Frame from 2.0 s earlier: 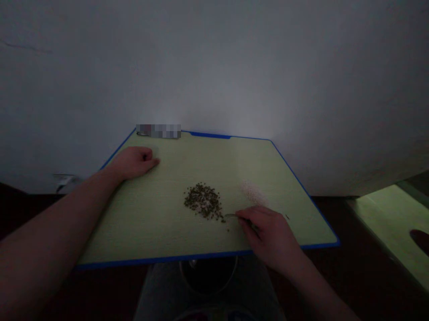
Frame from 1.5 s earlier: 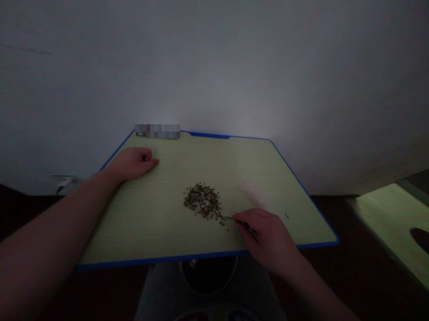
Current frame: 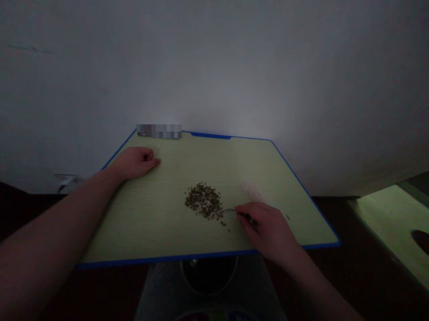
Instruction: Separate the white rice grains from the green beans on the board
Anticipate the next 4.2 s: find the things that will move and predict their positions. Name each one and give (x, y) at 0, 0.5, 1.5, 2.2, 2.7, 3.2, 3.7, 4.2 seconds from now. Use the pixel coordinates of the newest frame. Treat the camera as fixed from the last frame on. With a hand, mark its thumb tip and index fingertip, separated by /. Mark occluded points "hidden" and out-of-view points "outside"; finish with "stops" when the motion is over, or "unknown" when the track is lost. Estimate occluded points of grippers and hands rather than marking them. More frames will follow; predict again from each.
metal tweezers: (239, 212) (239, 219) (236, 226) (248, 216) (244, 215) (238, 217) (240, 220) (242, 212)
right hand: (242, 214)/(231, 213) (243, 220)/(231, 221) (239, 228)/(228, 228) (250, 219)/(240, 218) (246, 218)/(236, 216) (242, 219)/(231, 219) (241, 221)/(231, 221) (245, 214)/(235, 213)

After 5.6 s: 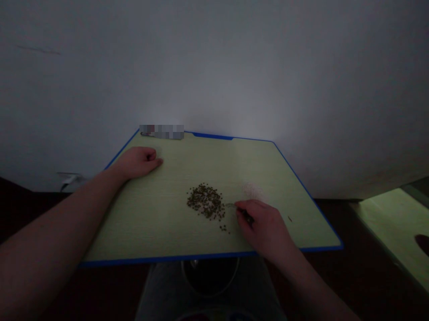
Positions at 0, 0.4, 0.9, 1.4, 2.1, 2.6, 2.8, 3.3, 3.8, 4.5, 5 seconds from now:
metal tweezers: (238, 208) (238, 198) (243, 193) (238, 192) (242, 185) (245, 183) (261, 173) (248, 166) (258, 173) (265, 206) (254, 190)
right hand: (242, 209)/(233, 207) (241, 202)/(232, 199) (244, 196)/(238, 192) (238, 195)/(231, 194) (242, 189)/(236, 189) (246, 186)/(241, 186) (259, 177)/(256, 173) (254, 167)/(245, 167) (263, 174)/(254, 174) (267, 209)/(258, 206) (254, 193)/(249, 194)

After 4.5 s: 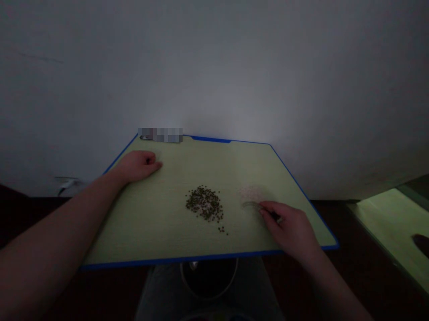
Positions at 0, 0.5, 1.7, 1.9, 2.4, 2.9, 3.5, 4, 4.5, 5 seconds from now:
metal tweezers: (261, 207) (252, 192) (240, 218) (240, 217) (239, 218) (238, 217) (226, 215) (217, 209) (212, 212) (221, 215)
right hand: (264, 210)/(256, 207) (251, 195)/(246, 195) (244, 219)/(234, 220) (244, 218)/(234, 220) (243, 218)/(234, 221) (241, 218)/(232, 219) (227, 217)/(218, 218) (219, 212)/(209, 209) (215, 215)/(206, 215) (223, 216)/(215, 217)

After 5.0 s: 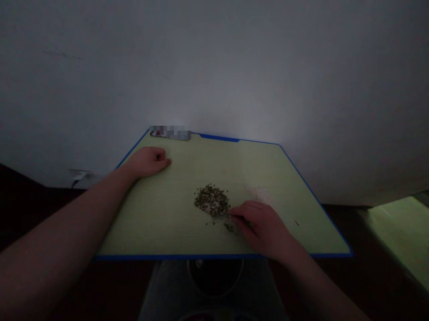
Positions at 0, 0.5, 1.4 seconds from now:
metal tweezers: (233, 215) (228, 216) (221, 219)
right hand: (235, 216)/(226, 217) (232, 218)/(223, 219) (227, 217)/(217, 220)

